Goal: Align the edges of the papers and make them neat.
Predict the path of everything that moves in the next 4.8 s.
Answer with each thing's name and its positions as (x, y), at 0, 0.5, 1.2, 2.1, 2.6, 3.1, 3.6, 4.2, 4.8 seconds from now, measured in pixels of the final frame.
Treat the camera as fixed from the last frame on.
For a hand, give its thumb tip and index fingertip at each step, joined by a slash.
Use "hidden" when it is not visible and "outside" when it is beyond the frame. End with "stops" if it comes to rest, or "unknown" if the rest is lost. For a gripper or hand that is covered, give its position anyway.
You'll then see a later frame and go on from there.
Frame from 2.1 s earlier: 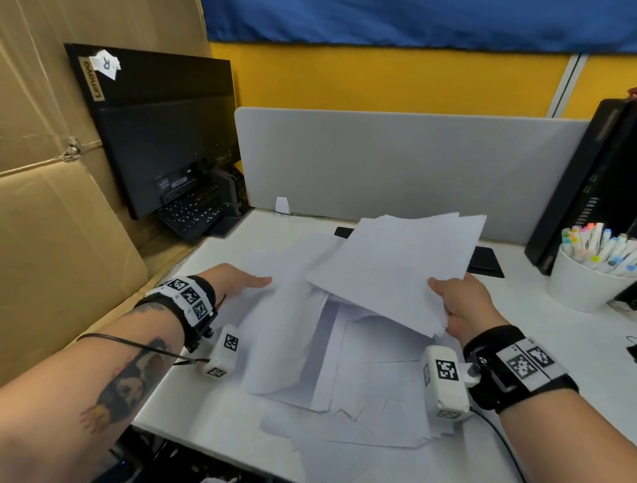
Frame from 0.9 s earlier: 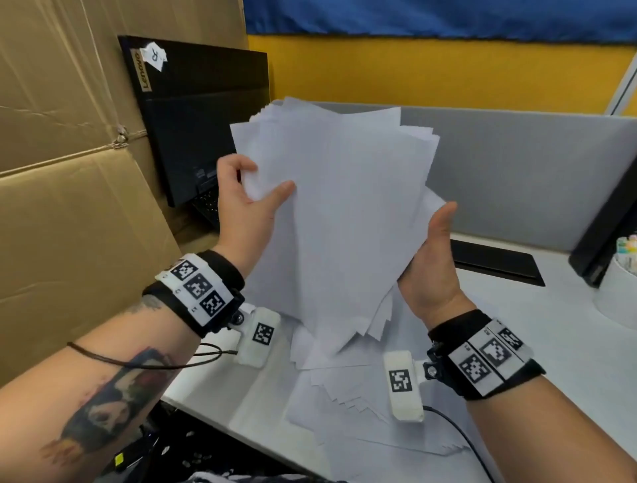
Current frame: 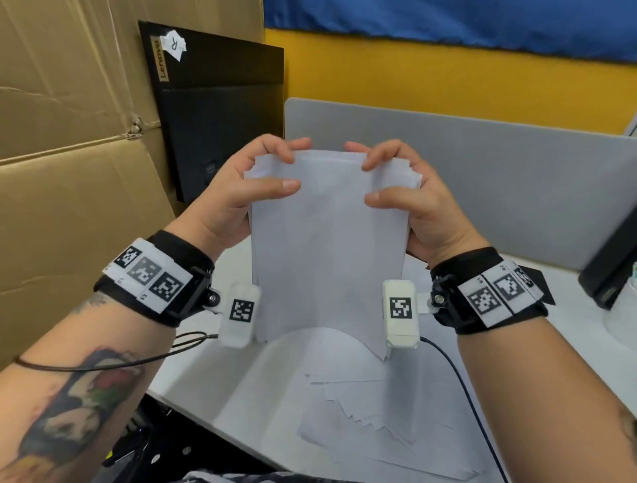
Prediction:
stack of white paper sheets: (328, 244) (333, 247) (303, 303) (303, 305) (306, 315) (307, 315) (300, 311) (309, 301) (303, 316)
left hand: (294, 185)/(294, 159) (308, 255)/(305, 237) (279, 303)/(269, 302) (262, 286)/(264, 293) (283, 302)/(263, 303) (278, 309)/(272, 303) (274, 301)/(264, 299) (234, 241)/(241, 273) (264, 312)/(266, 299)
right hand: (363, 203)/(365, 164) (363, 247)/(369, 239) (371, 313)/(374, 275) (410, 180)/(413, 169) (359, 280)/(358, 276) (388, 325)/(378, 281) (397, 308)/(395, 283) (365, 247)/(368, 239) (376, 299)/(390, 264)

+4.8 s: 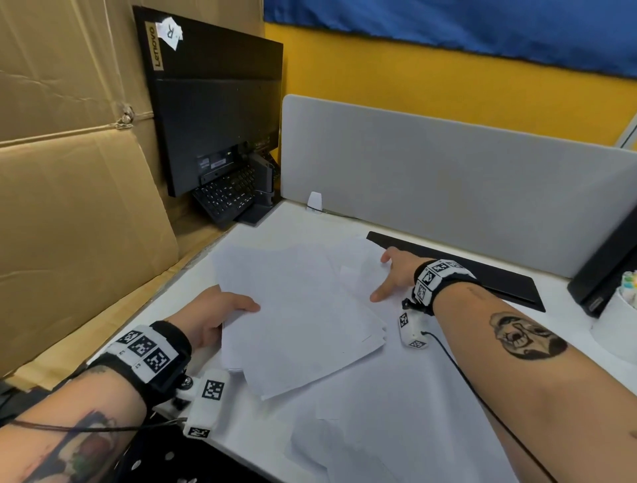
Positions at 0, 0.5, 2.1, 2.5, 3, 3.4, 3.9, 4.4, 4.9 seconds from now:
stack of white paper sheets: (297, 319) (297, 320) (300, 309) (302, 312) (298, 311) (298, 312) (307, 319) (377, 212) (395, 263)
left hand: (257, 313)/(259, 300) (259, 313)/(258, 302) (233, 248)/(256, 273) (270, 321)/(265, 308) (227, 284)/(244, 291) (232, 279)/(248, 287) (275, 294)/(272, 300) (332, 225)/(332, 197) (361, 194)/(359, 161)
right hand: (370, 303)/(385, 267) (384, 315)/(392, 277) (362, 300)/(361, 289) (372, 286)/(383, 279) (367, 286)/(378, 287) (366, 281)/(363, 275) (340, 281)/(352, 280) (418, 237)/(412, 214) (437, 238)/(441, 209)

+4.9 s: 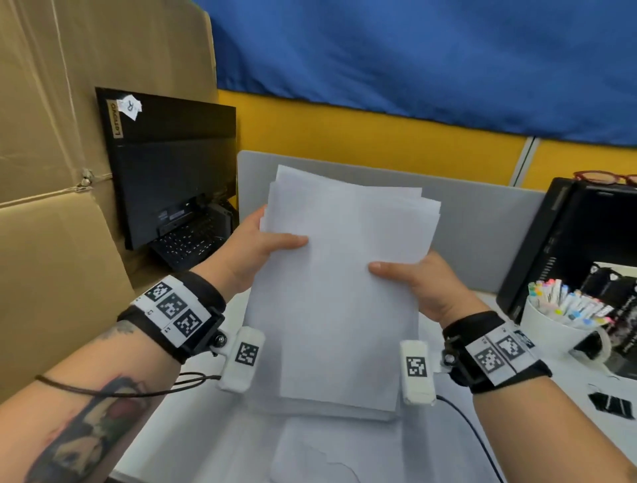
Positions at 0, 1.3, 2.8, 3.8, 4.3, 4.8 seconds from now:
stack of white paper sheets: (340, 294) (351, 286) (305, 353) (305, 347) (307, 347) (300, 355)
left hand: (305, 239)/(303, 210) (320, 257)/(317, 253) (274, 337)/(269, 337) (270, 338)/(267, 341) (271, 339)/(266, 342) (251, 281)/(262, 309)
right hand: (372, 269)/(373, 245) (394, 265)/(384, 265) (365, 322)/(399, 318) (432, 317)/(443, 309) (415, 327)/(420, 314) (412, 228)/(418, 218)

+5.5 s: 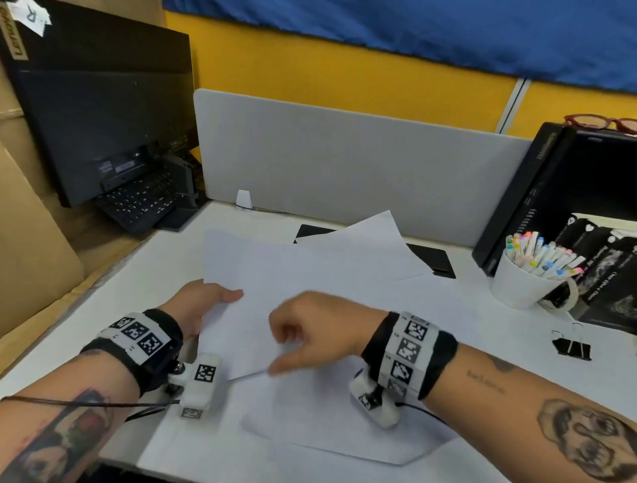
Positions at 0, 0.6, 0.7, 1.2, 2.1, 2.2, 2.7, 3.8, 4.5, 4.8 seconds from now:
stack of white paper sheets: (284, 294) (287, 288) (286, 287) (273, 283) (275, 322) (276, 323) (283, 310) (277, 308) (279, 314) (280, 312)
left hand: (244, 299)/(237, 295) (238, 292)/(237, 285) (238, 292)/(235, 285) (233, 292)/(240, 282) (235, 290)/(243, 292) (235, 290)/(243, 291) (207, 241)/(246, 273) (242, 306)/(246, 290) (218, 241)/(233, 281) (238, 307)/(241, 296)
right hand: (275, 363)/(287, 335) (289, 397)/(291, 399) (292, 381)/(294, 378) (346, 265)/(328, 254) (369, 176)/(361, 169) (357, 226)/(351, 219) (354, 281)/(359, 267) (397, 250)/(400, 256) (310, 323)/(307, 327) (324, 278)/(337, 293)

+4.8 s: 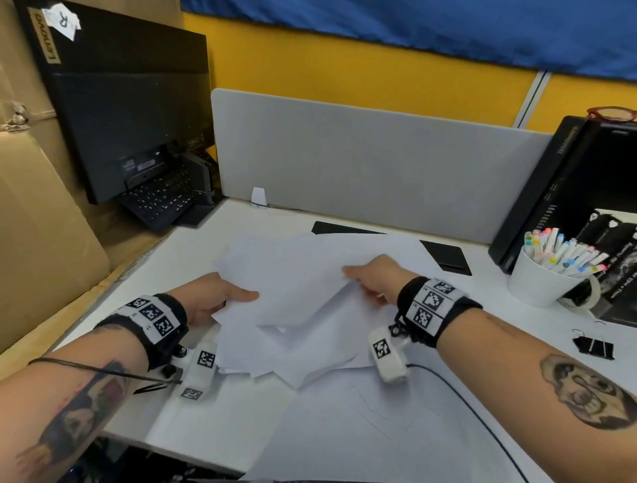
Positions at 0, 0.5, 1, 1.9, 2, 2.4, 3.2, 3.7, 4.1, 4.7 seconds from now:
stack of white paper sheets: (297, 307) (302, 306) (308, 292) (294, 303) (300, 300) (293, 300) (319, 204) (329, 170) (334, 184) (324, 232)
left hand: (257, 300)/(259, 290) (269, 295)/(268, 288) (204, 227)/(255, 269) (267, 277)/(252, 281) (266, 277)/(261, 282) (269, 270)/(255, 283) (292, 187)/(284, 165) (315, 184)/(311, 143) (324, 145)/(319, 62) (290, 163)/(285, 134)
right hand: (340, 273)/(353, 289) (370, 266)/(382, 253) (362, 235)/(360, 219) (364, 305)/(375, 297) (370, 291)/(374, 288) (359, 298)/(364, 300) (358, 199)/(365, 179) (358, 183)/(371, 147) (362, 169)/(361, 130) (370, 178)/(391, 121)

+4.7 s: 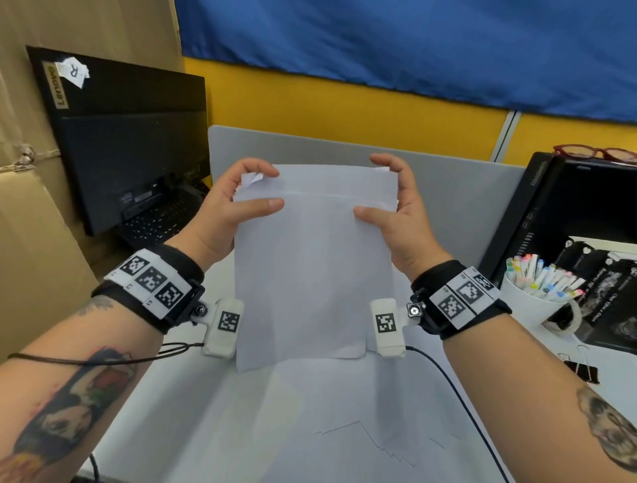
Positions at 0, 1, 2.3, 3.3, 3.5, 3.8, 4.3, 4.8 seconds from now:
stack of white paper sheets: (314, 264) (314, 263) (317, 218) (318, 294) (319, 295) (317, 299) (318, 294) (324, 291)
left hand: (281, 201)/(276, 174) (287, 247)/(282, 236) (255, 239)/(255, 225) (261, 270)/(262, 244) (260, 267)/(268, 230) (257, 260)/(265, 239) (260, 261)/(265, 220) (273, 319)/(272, 297)
right hand: (356, 213)/(373, 162) (345, 253)/(348, 246) (395, 220)/(388, 212) (383, 272)/(399, 257) (382, 275)/(397, 260) (384, 277)/(389, 246) (380, 268)/(384, 240) (378, 283)/(379, 275)

